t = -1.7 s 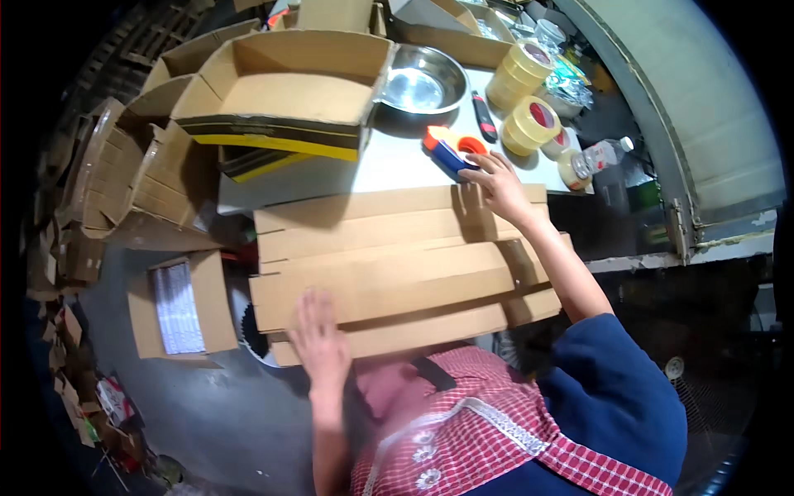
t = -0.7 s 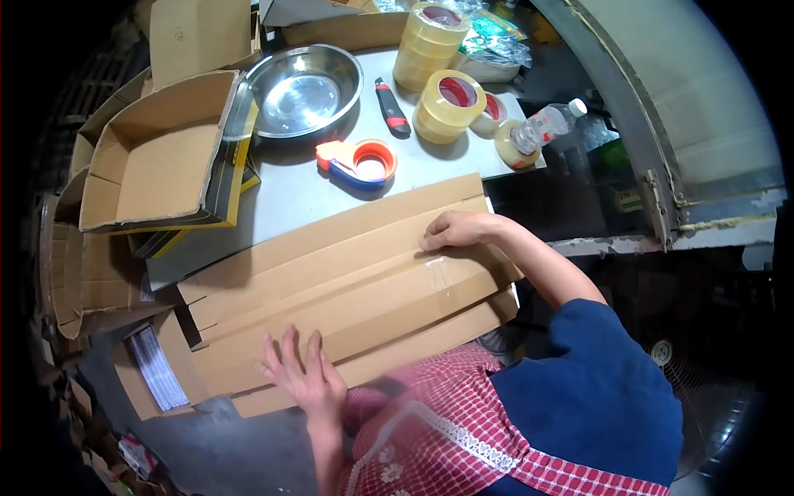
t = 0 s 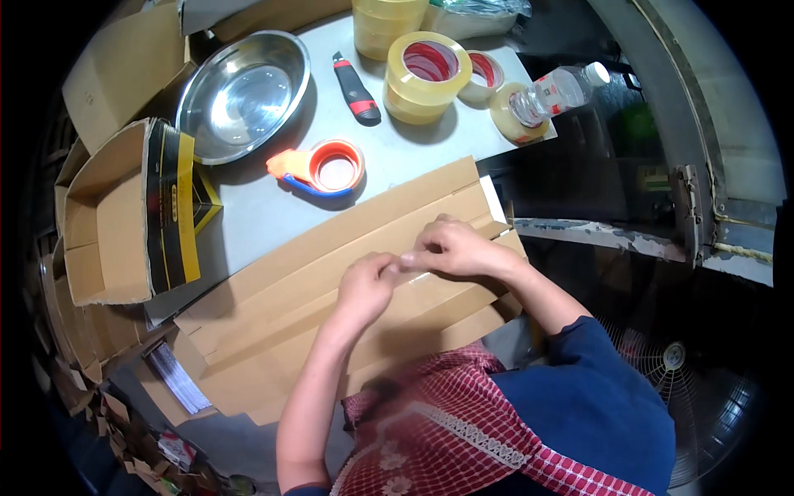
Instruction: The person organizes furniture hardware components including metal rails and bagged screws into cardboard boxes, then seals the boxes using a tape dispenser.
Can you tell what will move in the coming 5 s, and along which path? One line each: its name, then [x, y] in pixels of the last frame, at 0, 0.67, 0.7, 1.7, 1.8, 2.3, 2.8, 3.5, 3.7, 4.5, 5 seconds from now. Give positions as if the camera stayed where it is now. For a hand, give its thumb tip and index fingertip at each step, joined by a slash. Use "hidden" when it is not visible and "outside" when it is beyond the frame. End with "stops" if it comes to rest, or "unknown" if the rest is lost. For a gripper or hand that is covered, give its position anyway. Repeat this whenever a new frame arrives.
right hand: [410, 259]/[425, 256] [413, 258]/[418, 250] [413, 258]/[419, 250] [421, 268]/[417, 236] [424, 276]/[413, 229] [424, 269]/[424, 239] [428, 266]/[434, 240] [447, 299]/[452, 291] [446, 298]/[453, 294] [446, 295]/[452, 283] [438, 294]/[446, 246]

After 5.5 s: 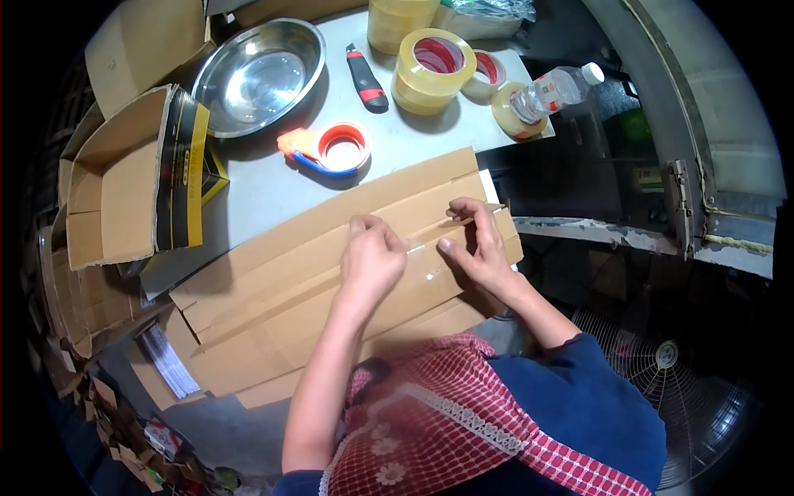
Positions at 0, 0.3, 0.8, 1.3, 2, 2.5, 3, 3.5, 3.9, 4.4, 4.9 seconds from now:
long narrow cardboard box: [366, 304] [367, 306] [364, 306] [356, 303] [355, 312] [291, 343] [276, 349] [265, 349] [272, 346] stops
left hand: [398, 246]/[386, 240] [385, 236]/[383, 228] [408, 255]/[400, 241] [409, 253]/[397, 245] [268, 349]/[264, 347] [237, 434]/[241, 432] [258, 368]/[247, 360] [240, 363]/[237, 354] [258, 352]/[244, 353] [248, 354]/[234, 353] [245, 356]/[234, 351]
right hand: [443, 244]/[452, 207] [454, 247]/[455, 228] [446, 271]/[445, 261] [455, 235]/[456, 226] [443, 284]/[436, 279] [282, 335]/[271, 334] [220, 342]/[210, 321] [221, 343]/[214, 318] [215, 343]/[213, 334] [219, 345]/[224, 333] [217, 330]/[207, 323]

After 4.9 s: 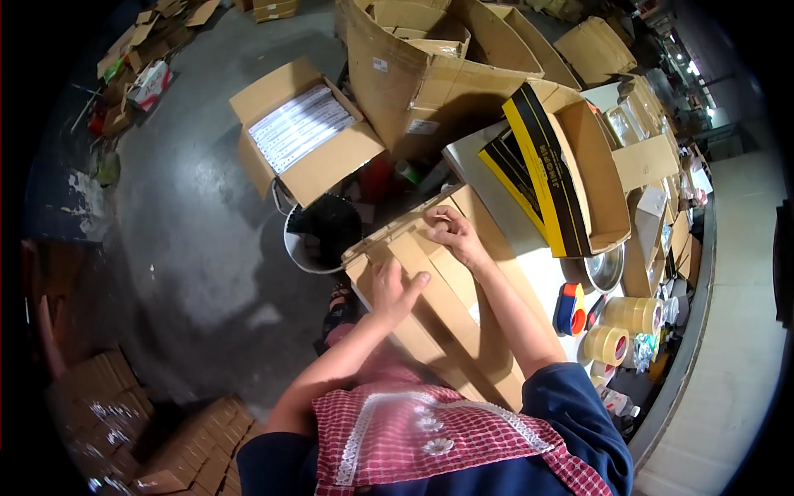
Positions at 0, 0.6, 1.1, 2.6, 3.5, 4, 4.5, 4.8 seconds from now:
long narrow cardboard box: [447, 305] [454, 316] [461, 319] [478, 313] [488, 313] [474, 307] [459, 294] [449, 283]
orange and blue tape dispenser: [569, 309] [569, 309] [569, 309] [569, 309] [569, 309] [566, 310] [447, 233] [407, 207]
left hand: [425, 274]/[410, 252] [413, 250]/[404, 245] [383, 237]/[377, 238] [372, 219]/[373, 214] [367, 212]/[366, 216] [381, 208]/[372, 209] [383, 201]/[378, 197] [360, 153]/[380, 194]
right hand: [429, 234]/[428, 217] [424, 292]/[422, 247] [415, 282]/[414, 262] [372, 262]/[394, 201] [425, 221]/[424, 209] [553, 322]/[564, 321] [463, 271]/[453, 256] [430, 237]/[415, 227]

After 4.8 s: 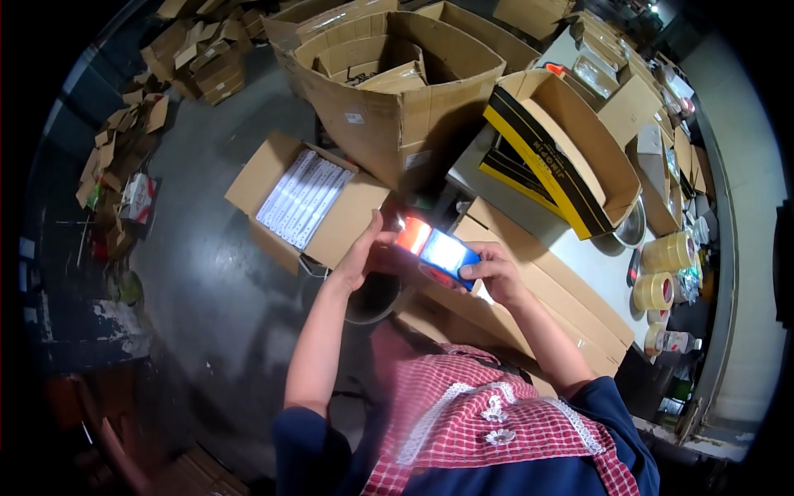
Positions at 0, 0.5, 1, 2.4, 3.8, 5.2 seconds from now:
long narrow cardboard box: [499, 306] [498, 310] [503, 317] [508, 317] [556, 347] [568, 345]
orange and blue tape dispenser: [438, 253] [438, 261] [488, 295] [485, 286] [625, 379] [617, 379]
left hand: [374, 213]/[405, 241] [400, 231]/[405, 247] [383, 223]/[388, 251] [419, 254]/[417, 258] [391, 275]/[436, 235] [443, 325]/[486, 265]
right hand: [468, 272]/[450, 266] [465, 278]/[459, 279] [505, 303]/[504, 310] [497, 294]/[500, 296] [624, 381]/[628, 385] [613, 381]/[622, 384]

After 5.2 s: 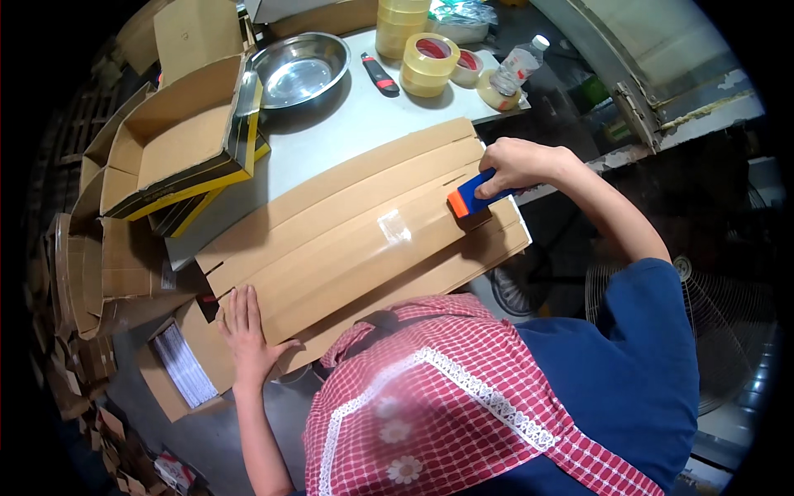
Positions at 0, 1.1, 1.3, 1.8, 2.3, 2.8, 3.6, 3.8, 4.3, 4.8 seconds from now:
long narrow cardboard box: [360, 258] [353, 269] [360, 264] [373, 255] [354, 263] [358, 302] [354, 309] [353, 318] [317, 343] [373, 339]
orange and blue tape dispenser: [479, 193] [418, 244] [418, 244] [418, 244] [418, 244] [418, 244] [418, 244] [418, 244] [409, 308] [509, 316]
left hand: [295, 347]/[248, 289] [423, 198]/[427, 177] [453, 199]/[455, 182] [443, 200]/[441, 178] [441, 197]/[444, 199] [460, 252]/[457, 254] [464, 261]/[463, 260] [470, 272]/[461, 279] [473, 289]/[459, 289] [458, 291]/[457, 294]
right hand: [479, 197]/[501, 181] [462, 232]/[472, 216] [446, 231]/[456, 212] [449, 226]/[463, 218] [449, 234]/[466, 225] [457, 294]/[455, 289] [461, 294]/[461, 292] [466, 303]/[465, 303] [364, 351]/[365, 332] [525, 328]/[539, 329]

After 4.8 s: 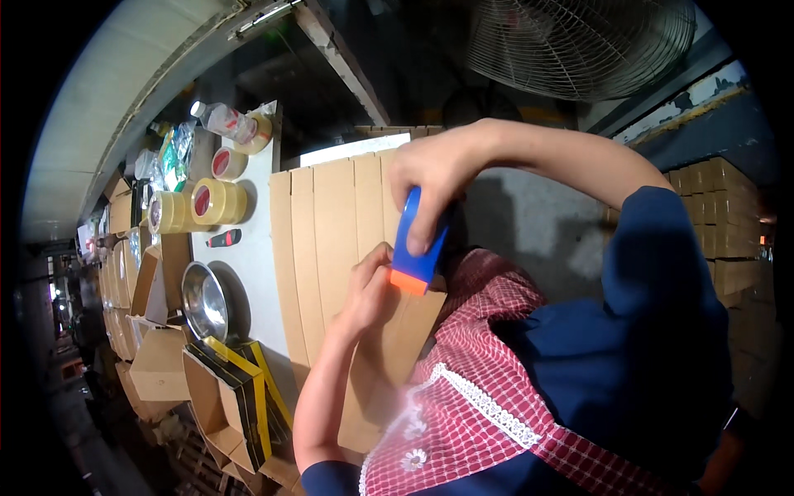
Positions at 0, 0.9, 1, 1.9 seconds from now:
long narrow cardboard box: [387, 362] [393, 370] [396, 368] [402, 373]
orange and blue tape dispenser: [418, 244] [406, 260] [362, 222] [339, 222]
left hand: [389, 268]/[397, 266] [390, 294]/[385, 280] [394, 287]/[387, 275] [323, 437]/[323, 434]
right hand: [419, 251]/[448, 216] [396, 252]/[410, 233] [367, 235]/[376, 218] [453, 321]/[449, 294]

